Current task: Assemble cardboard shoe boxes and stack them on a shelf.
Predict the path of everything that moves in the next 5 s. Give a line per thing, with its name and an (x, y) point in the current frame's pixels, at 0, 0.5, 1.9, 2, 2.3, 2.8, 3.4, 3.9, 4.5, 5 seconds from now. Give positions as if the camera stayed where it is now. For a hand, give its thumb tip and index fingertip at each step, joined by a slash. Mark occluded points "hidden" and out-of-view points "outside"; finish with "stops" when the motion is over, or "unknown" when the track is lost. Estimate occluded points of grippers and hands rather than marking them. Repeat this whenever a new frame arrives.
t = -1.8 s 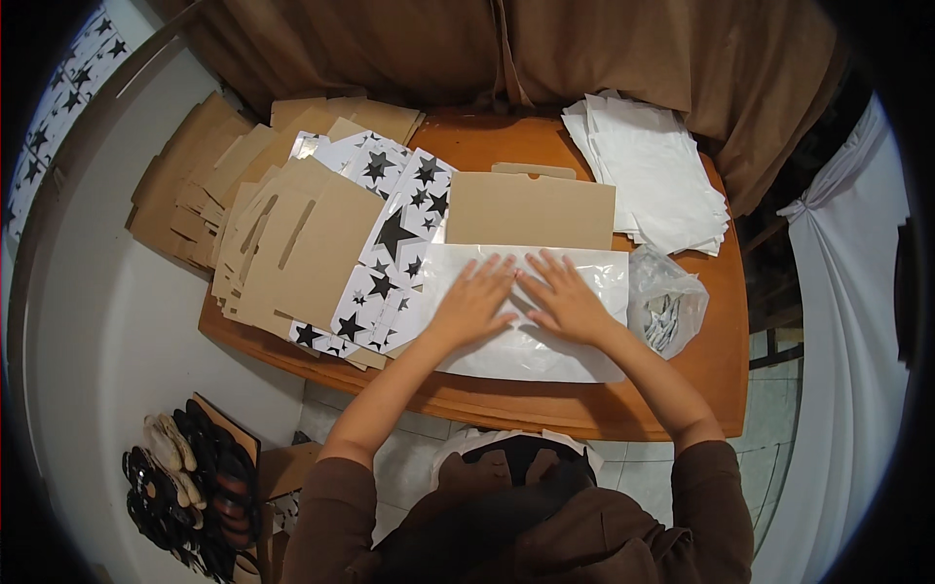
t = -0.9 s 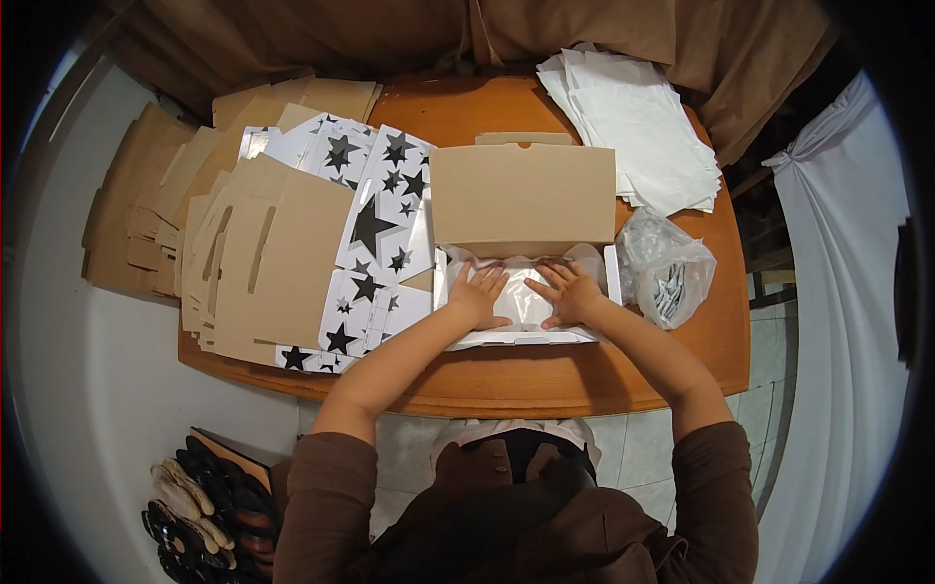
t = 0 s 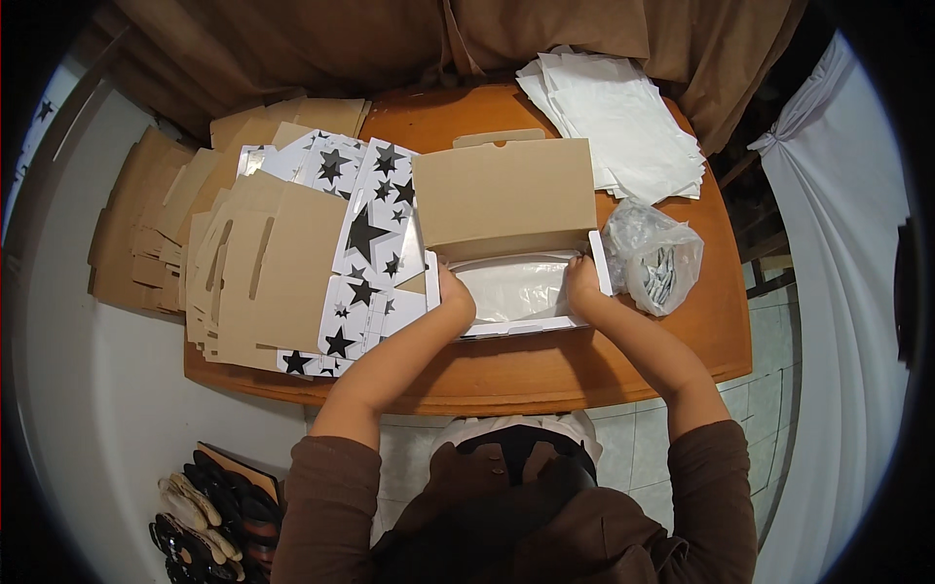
small silica gel packet: hidden hidden (647, 278) (622, 290) (547, 289) (474, 303) hidden hidden hidden hidden
left hand: (441, 312)/(441, 282) (473, 318)/(461, 315) (636, 294)/(635, 284) (620, 296)/(615, 289) (543, 294)/(538, 287) (429, 317)/(424, 308) (443, 326)/(431, 341) (452, 337)/(440, 358) (443, 326)/(424, 328) (489, 353)/(494, 333)
right hand: (581, 294)/(576, 269) (556, 304)/(560, 300) (644, 277)/(646, 268) (631, 293)/(632, 285) (559, 297)/(557, 286) (473, 304)/(473, 299) (459, 308)/(451, 298) (436, 265)/(442, 265) (465, 274)/(446, 272) (584, 332)/(582, 326)

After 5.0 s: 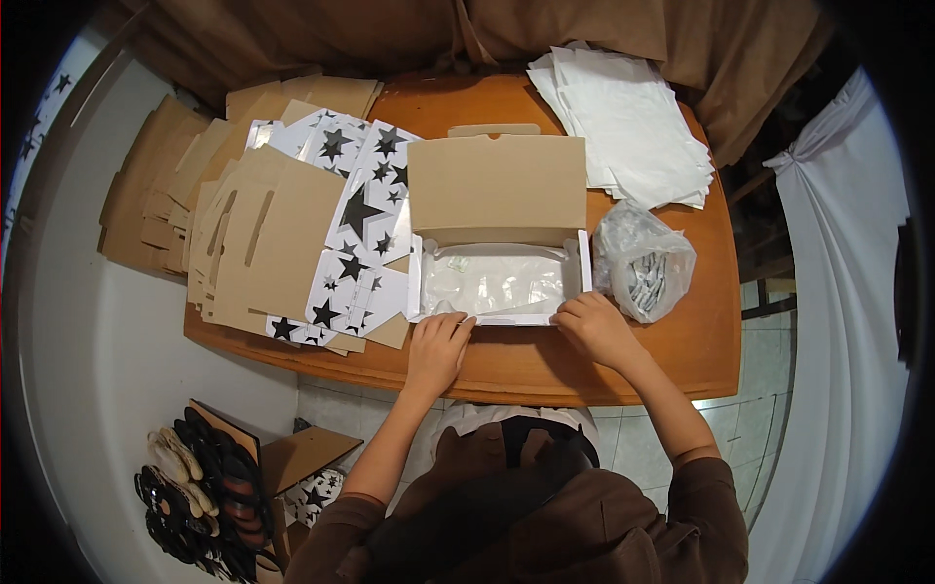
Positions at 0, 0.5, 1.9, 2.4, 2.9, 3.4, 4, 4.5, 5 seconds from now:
left hand: (466, 339)/(472, 320) (458, 337)/(470, 322) (458, 335)/(468, 328) (478, 326)/(480, 317) (512, 322)/(518, 310) (522, 330)/(524, 321) (529, 321)/(524, 317) (468, 189)/(468, 156) (452, 218)/(460, 183)
right hand: (562, 330)/(560, 324) (562, 332)/(558, 325) (492, 324)/(485, 315) (523, 318)/(518, 304) (548, 334)/(546, 324) (543, 341)/(540, 335) (546, 333)/(541, 324) (514, 150)/(505, 114) (525, 202)/(519, 187)

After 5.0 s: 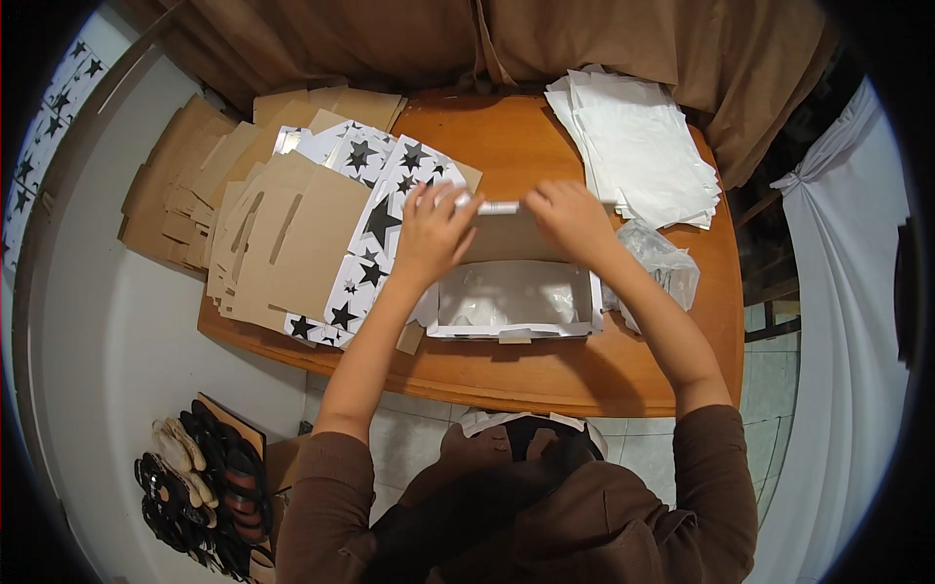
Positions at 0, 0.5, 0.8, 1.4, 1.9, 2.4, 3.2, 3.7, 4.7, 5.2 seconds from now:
left hand: (470, 230)/(479, 198) (464, 313)/(486, 295) (474, 312)/(489, 296) (471, 330)/(482, 308) (467, 334)/(480, 317) (477, 343)/(477, 329) (488, 323)/(488, 316) (514, 338)/(513, 328) (506, 333)/(512, 328) (507, 333)/(514, 325)
right hand: (538, 217)/(533, 203) (541, 337)/(527, 306) (539, 333)/(522, 310) (544, 329)/(524, 310) (544, 335)/(528, 315) (543, 346)/(540, 332) (546, 334)/(547, 323) (535, 334)/(540, 328) stops

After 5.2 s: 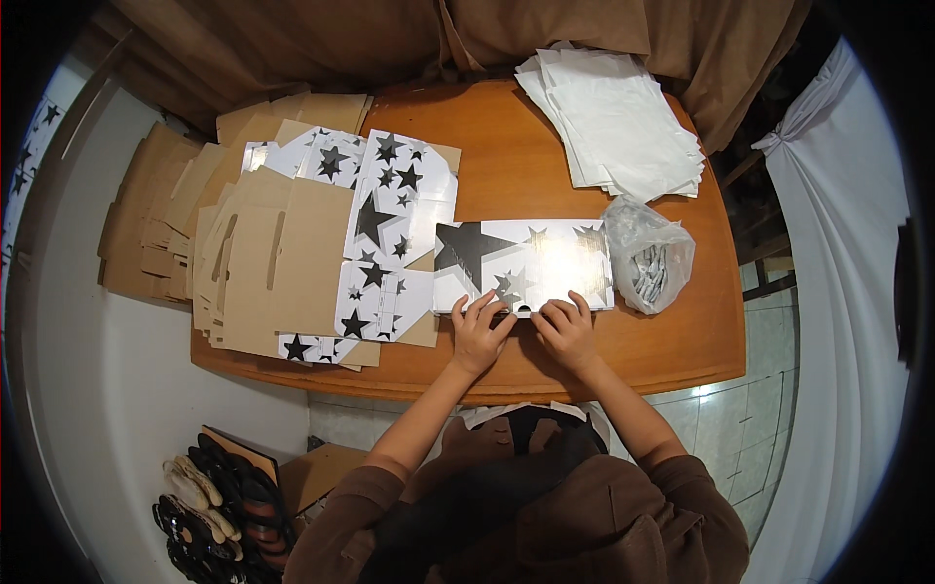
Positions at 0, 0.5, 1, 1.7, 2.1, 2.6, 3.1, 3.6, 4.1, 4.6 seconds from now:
star-patterned shoe box: (523, 267) (523, 267) (523, 267) (524, 265) (529, 238) (530, 253) (552, 249) (541, 237) (355, 297) (83, 464)
left hand: (506, 325)/(513, 317) (507, 321)/(511, 314) (529, 316)/(523, 291) (524, 310)/(531, 265) (483, 270)/(488, 231) (488, 328)/(479, 289) (521, 313)/(509, 279) (520, 303)/(547, 280) (381, 356)/(376, 356) (169, 473)/(101, 498)
right hand: (541, 326)/(536, 316) (541, 325)/(537, 315) (565, 288)/(564, 274) (559, 245)/(554, 219) (580, 242)/(576, 221) (573, 306)/(582, 270) (585, 289)/(599, 229) (577, 281)/(566, 247) (445, 300)/(414, 287) (170, 404)/(93, 432)

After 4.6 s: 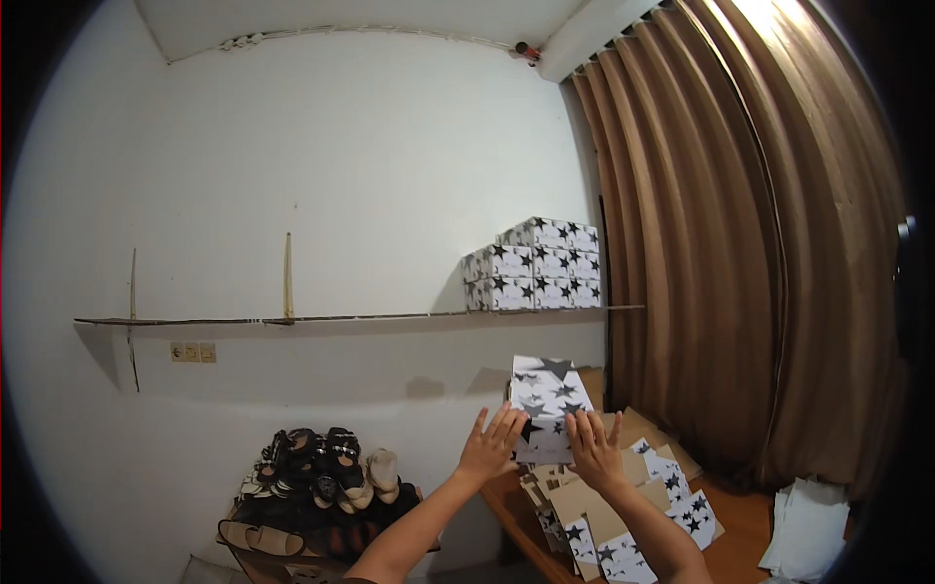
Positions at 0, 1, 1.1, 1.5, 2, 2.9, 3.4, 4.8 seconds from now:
star-patterned shoe box: (549, 407) (506, 234) (509, 226) (515, 207) (511, 216) (508, 222) (503, 240) (503, 240)
left hand: (520, 465)/(525, 416) (485, 266)/(492, 222) (487, 259)/(493, 217) (491, 239)/(489, 207) (497, 257)/(491, 233) (503, 269)/(496, 244) (510, 302)/(506, 280) outside
right hand: (573, 461)/(572, 417) (531, 267)/(527, 225) (533, 257)/(528, 217) (534, 234)/(516, 215) (511, 251)/(519, 232) (506, 257)/(515, 238) (518, 284)/(516, 270) outside

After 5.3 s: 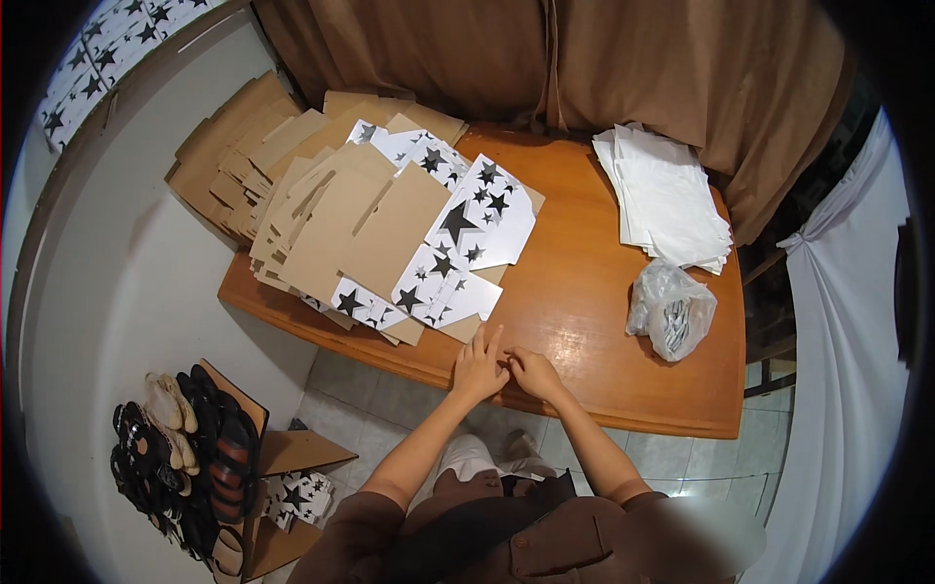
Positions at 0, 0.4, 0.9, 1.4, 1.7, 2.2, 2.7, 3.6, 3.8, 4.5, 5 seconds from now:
star-patterned cardboard box blank: (451, 234) (451, 234) (455, 238) (553, 259) (615, 264) (604, 271) (601, 273) (589, 297) (594, 289) (574, 292) (575, 289)
left hand: (506, 369)/(498, 324) (494, 339)/(495, 295) (503, 313)/(497, 309) (588, 292)/(580, 307) (588, 276)/(584, 313) (583, 326)/(559, 263) (592, 276)/(564, 225) (559, 351)/(535, 305) (568, 345)/(553, 283) (548, 343)/(532, 312) (546, 340)/(537, 314)
right hand: (513, 361)/(510, 355) (516, 328)/(513, 322) (538, 323)/(532, 322) (603, 295)/(594, 291) (652, 271)/(643, 262) (640, 278)/(638, 267) (639, 285)/(636, 277) (601, 296)/(613, 263) (600, 285)/(614, 255) (581, 236)/(582, 209) (602, 278)/(616, 253)

